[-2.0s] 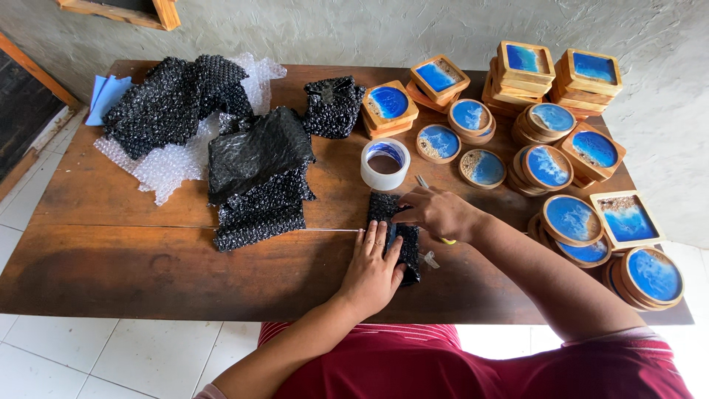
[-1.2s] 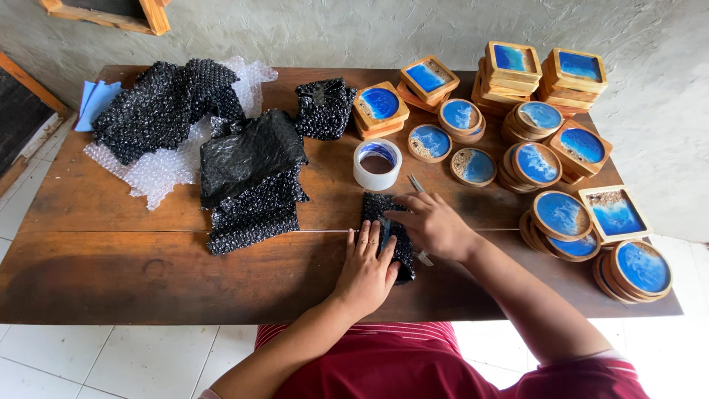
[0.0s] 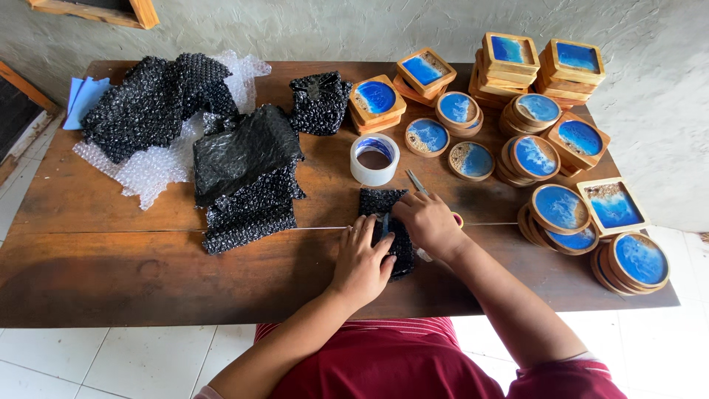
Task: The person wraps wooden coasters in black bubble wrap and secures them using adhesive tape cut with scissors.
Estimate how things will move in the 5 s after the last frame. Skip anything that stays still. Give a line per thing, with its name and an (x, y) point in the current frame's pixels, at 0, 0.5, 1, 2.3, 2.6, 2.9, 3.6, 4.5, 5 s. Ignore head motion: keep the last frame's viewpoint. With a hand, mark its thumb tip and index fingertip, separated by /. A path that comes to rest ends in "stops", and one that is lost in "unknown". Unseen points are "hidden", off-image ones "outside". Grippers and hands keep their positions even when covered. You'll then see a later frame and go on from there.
strip of clear tape: hidden hidden hidden (409, 207) (412, 198) (401, 204) stops
left hand: (394, 259)/(391, 236) (392, 257)/(391, 238) (392, 260)/(391, 241) (392, 260)/(393, 239) (390, 259)/(395, 232) (381, 252)/(378, 231) (373, 242)/(366, 240) (398, 247)/(383, 241) (392, 246)/(384, 248)
right hand: (397, 214)/(399, 214) (377, 214)/(377, 211) (384, 212)/(387, 210) (409, 195)/(406, 199) (424, 188)/(417, 190) (420, 195)/(413, 199) (412, 202)/(404, 208) (410, 203)/(402, 206) (415, 195)/(407, 199)

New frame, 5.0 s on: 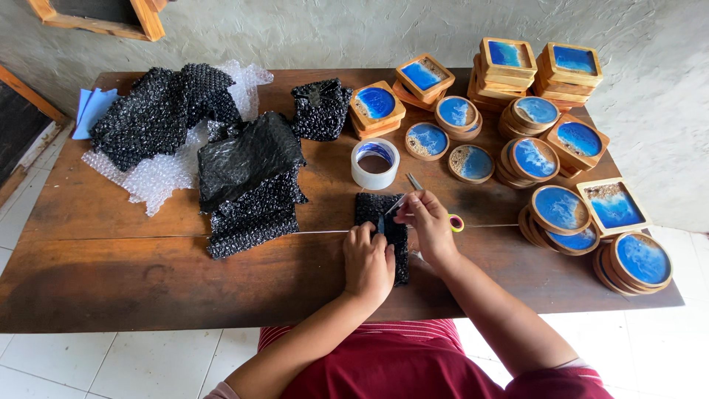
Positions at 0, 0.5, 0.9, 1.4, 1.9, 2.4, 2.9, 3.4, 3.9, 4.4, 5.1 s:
strip of clear tape: (394, 206) (393, 205) (389, 208) (397, 202) (397, 209) (392, 221) (380, 223) (389, 221) (392, 211) (381, 219) hidden
left hand: (391, 247)/(383, 249) (385, 249)/(383, 246) (366, 249)/(376, 228) (387, 257)/(373, 231) (378, 250)/(381, 230) (378, 248)/(382, 236) (385, 252)/(378, 232) (381, 250)/(381, 236) (379, 247)/(384, 223) (375, 249)/(382, 232) (375, 249)/(383, 232)
right hand: (413, 197)/(405, 201) (399, 201)/(396, 201) (403, 208)/(397, 208) (410, 193)/(404, 194) (414, 197)/(408, 196) (401, 213)/(400, 212) (390, 215)/(390, 216) (396, 207)/(399, 208) (400, 197)/(398, 199) (385, 209)/(388, 214) (387, 230)/(392, 229)

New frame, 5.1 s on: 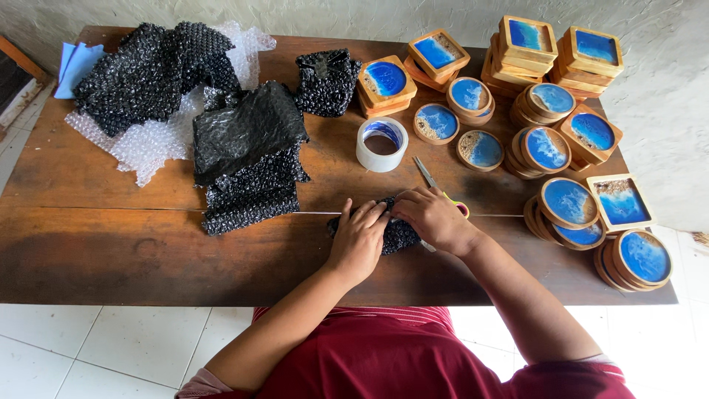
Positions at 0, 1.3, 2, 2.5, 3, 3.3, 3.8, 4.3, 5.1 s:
roll of clear tape: (381, 143) (381, 143) (381, 143) (381, 143) (381, 143) (381, 143) (381, 143) (383, 141) (396, 181)
left hand: (380, 232)/(389, 216) (396, 230)/(386, 225) (392, 231)/(387, 229) (394, 230)/(389, 224) (394, 230)/(391, 221) (393, 230)/(391, 222) (373, 204)/(374, 201) (377, 170)/(366, 164) (378, 181)/(375, 185)
right hand: (395, 214)/(400, 213) (399, 214)/(406, 217) (405, 215)/(402, 219) (407, 223)/(402, 223) (416, 235)/(411, 231) (417, 235)/(408, 234) (417, 194)/(415, 186) (391, 171)/(390, 155) (406, 190)/(404, 182)

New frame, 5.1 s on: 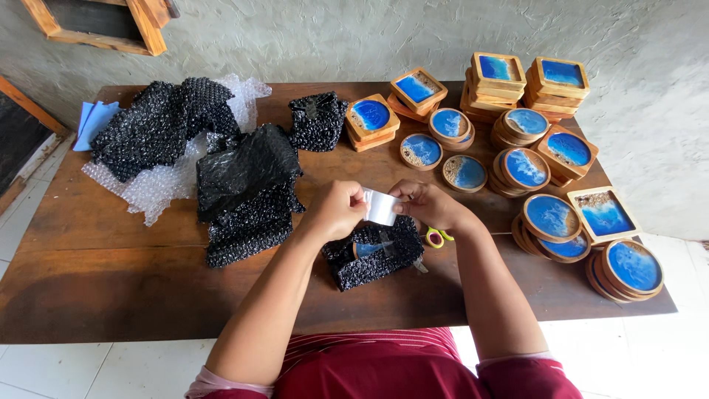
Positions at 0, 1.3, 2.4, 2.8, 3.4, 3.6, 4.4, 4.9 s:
roll of clear tape: (380, 207) (386, 198) (388, 191) (387, 192) (389, 188) (390, 188) (396, 188) (390, 184)
yellow-green handled scissors: (434, 234) (434, 234) (413, 211) (407, 206) (406, 207) (403, 208) (397, 212) (389, 203)
left hand: (362, 209)/(361, 212) (374, 184)/(372, 183) (379, 174)/(378, 172) (384, 174)/(383, 173) (381, 174)/(377, 173) (378, 177)/(374, 174) (356, 177)/(355, 176) (339, 164)/(352, 155)
right hand: (390, 215)/(389, 208) (434, 216)/(443, 212) (407, 241)/(427, 213) (404, 226)/(423, 203) (412, 221)/(419, 200) (404, 224)/(415, 201) (390, 234)/(408, 205) (389, 210)/(385, 212)

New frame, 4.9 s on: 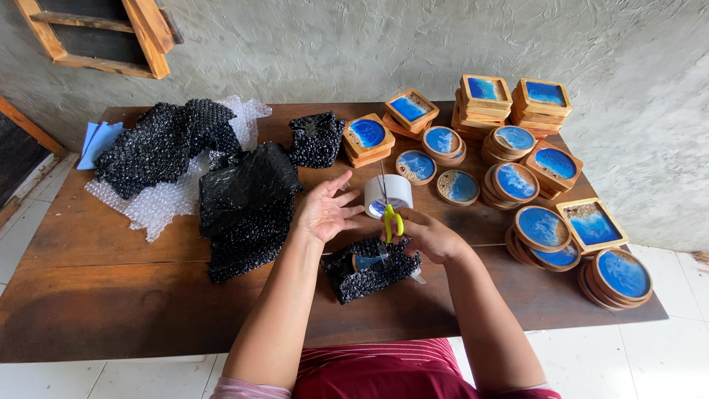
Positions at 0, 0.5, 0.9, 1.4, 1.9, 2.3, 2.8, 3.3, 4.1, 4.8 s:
coaster wrapped in black bubble wrap: (370, 267) (370, 267) (370, 267) (370, 267) (370, 267) (375, 265) (370, 265) (370, 266) (372, 253) (372, 256)
roll of clear tape: (388, 196) (374, 193) (345, 188) (331, 187) stops
yellow-green handled scissors: (389, 209) (350, 208) (316, 215) (322, 222) stops
strip of clear tape: (354, 203) (348, 205) (344, 207) (338, 210) (361, 207) (392, 208) (362, 239) (358, 247) (358, 256) (368, 241)
left hand: (339, 178)/(350, 170) (333, 186)/(343, 178) (316, 189)/(322, 185) (334, 198)/(329, 187) (356, 206)/(347, 192) (367, 256)/(360, 232) (354, 256)/(360, 257) (365, 282)/(350, 273) (351, 259)/(352, 259) (355, 246)/(357, 241)
right hand: (387, 220)/(383, 224) (354, 218)/(353, 221) (331, 223)/(334, 222) (341, 220)/(341, 219) (365, 209)/(365, 207) (401, 213)/(401, 213) (373, 239)/(362, 229) (368, 242)/(365, 239) (369, 256)/(361, 246) (376, 243)/(368, 234)

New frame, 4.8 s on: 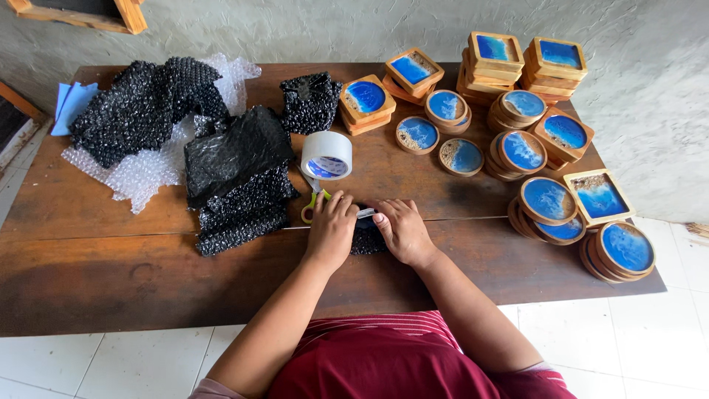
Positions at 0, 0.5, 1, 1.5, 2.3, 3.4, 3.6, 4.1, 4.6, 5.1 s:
strip of clear tape: (366, 213) (365, 216) (364, 217) (389, 185) (408, 198) (355, 205) (348, 210) (348, 211) (351, 207) (365, 224)
left hand: (352, 218)/(354, 213) (366, 237)/(358, 226) (363, 231)/(359, 224) (360, 229)/(362, 220) (382, 244)/(390, 230) (348, 222)/(352, 217) (354, 234)/(353, 225) (357, 235)/(353, 229) (353, 230)/(352, 220) (352, 229)/(355, 223)
right hand: (374, 215)/(366, 205) (376, 217)/(366, 207) (374, 217)/(364, 209) (400, 194)/(395, 185) (403, 201)/(417, 194) (365, 212)/(362, 198) (358, 214)/(356, 201) (356, 211)/(359, 204) (356, 208)/(360, 203) (379, 194)/(374, 190)

